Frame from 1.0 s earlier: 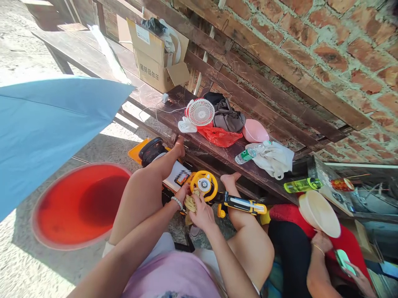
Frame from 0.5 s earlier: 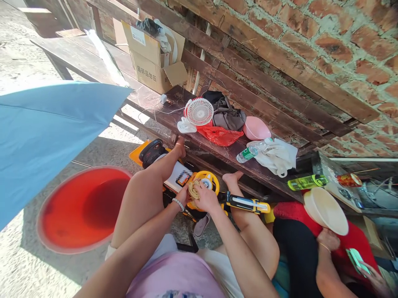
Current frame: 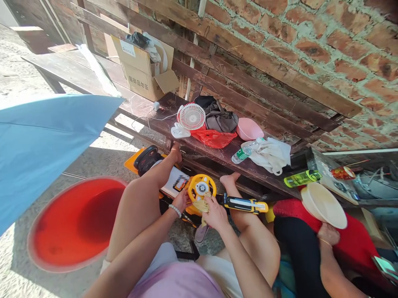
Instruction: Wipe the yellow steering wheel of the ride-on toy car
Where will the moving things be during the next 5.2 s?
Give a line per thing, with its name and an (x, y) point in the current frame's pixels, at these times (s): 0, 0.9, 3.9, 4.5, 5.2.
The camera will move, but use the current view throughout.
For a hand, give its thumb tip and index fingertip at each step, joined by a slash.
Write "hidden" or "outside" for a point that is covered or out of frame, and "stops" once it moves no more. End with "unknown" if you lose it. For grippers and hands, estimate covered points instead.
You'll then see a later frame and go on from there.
pale yellow cloth: (201, 206) (198, 198) (189, 185) (203, 198) (188, 191)
right hand: (205, 212)/(202, 200) (200, 208)/(203, 191) (191, 190)/(188, 180) (206, 201)/(210, 192) (190, 197)/(187, 185)

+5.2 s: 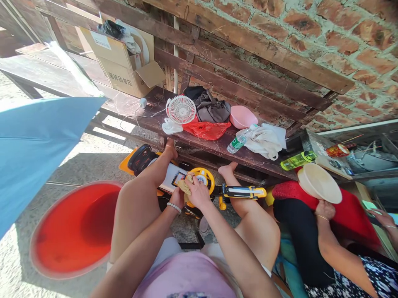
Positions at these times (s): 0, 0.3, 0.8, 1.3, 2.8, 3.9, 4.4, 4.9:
pale yellow cloth: (185, 185) (187, 193) (192, 198) (185, 178) (187, 190) (249, 188) (227, 185) (242, 188)
right hand: (188, 192)/(185, 180) (191, 201)/(186, 191) (194, 205)/(190, 193) (186, 181)/(186, 173) (190, 198)/(189, 185) (251, 191)/(251, 185) (227, 190)/(225, 183) (242, 191)/(239, 186)

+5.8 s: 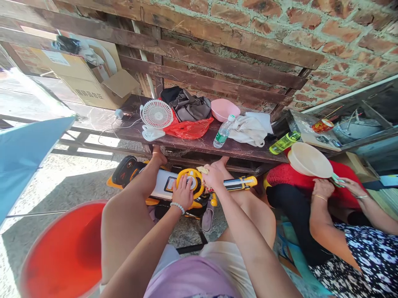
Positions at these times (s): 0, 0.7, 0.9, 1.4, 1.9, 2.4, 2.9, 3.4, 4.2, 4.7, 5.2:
pale yellow cloth: (203, 171) (236, 184) (221, 187) (237, 182) (220, 185) (236, 180) (257, 186) (229, 192) (217, 197) (238, 185) (221, 186)
right hand: (205, 172)/(205, 171) (236, 179)/(239, 179) (220, 181)/(223, 182) (240, 178)/(242, 177) (221, 182)/(222, 179) (234, 184)/(236, 180) (253, 190)/(256, 186) (230, 200)/(229, 190) (218, 202)/(217, 190) (233, 182)/(236, 180) (220, 185)/(219, 179)

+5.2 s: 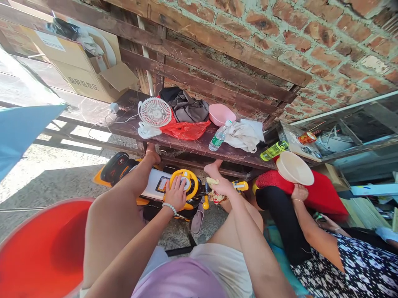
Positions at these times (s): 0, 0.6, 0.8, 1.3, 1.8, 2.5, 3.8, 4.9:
pale yellow cloth: (214, 188) (245, 181) (241, 182) (240, 184) (247, 186) (244, 189) (232, 193) (205, 204)
right hand: (214, 187)/(213, 181) (245, 182)/(248, 174) (241, 183)/(242, 179) (240, 183)/(239, 179) (249, 182)/(250, 179) (240, 193)/(243, 186) (232, 197)/(237, 188) (207, 202)/(205, 199)

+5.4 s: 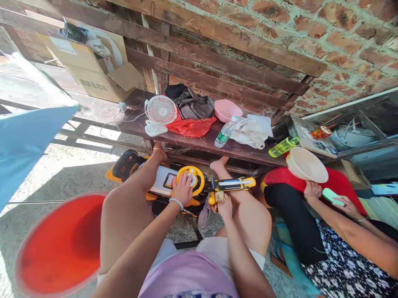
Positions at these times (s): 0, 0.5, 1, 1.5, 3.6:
pale yellow cloth: (219, 198) (213, 199) (221, 203) (229, 183) hidden
right hand: (219, 198)/(218, 196) (210, 198)/(211, 196) (221, 198)/(221, 195) (231, 187)/(232, 180) unknown

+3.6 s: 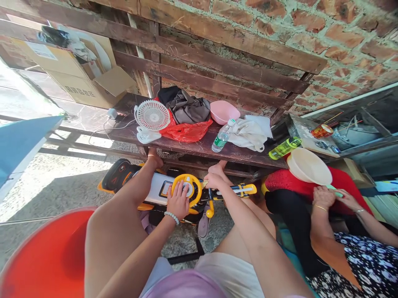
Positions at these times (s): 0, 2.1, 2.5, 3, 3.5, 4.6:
pale yellow cloth: hidden (213, 182) (241, 182) (214, 187) (247, 187) (246, 192)

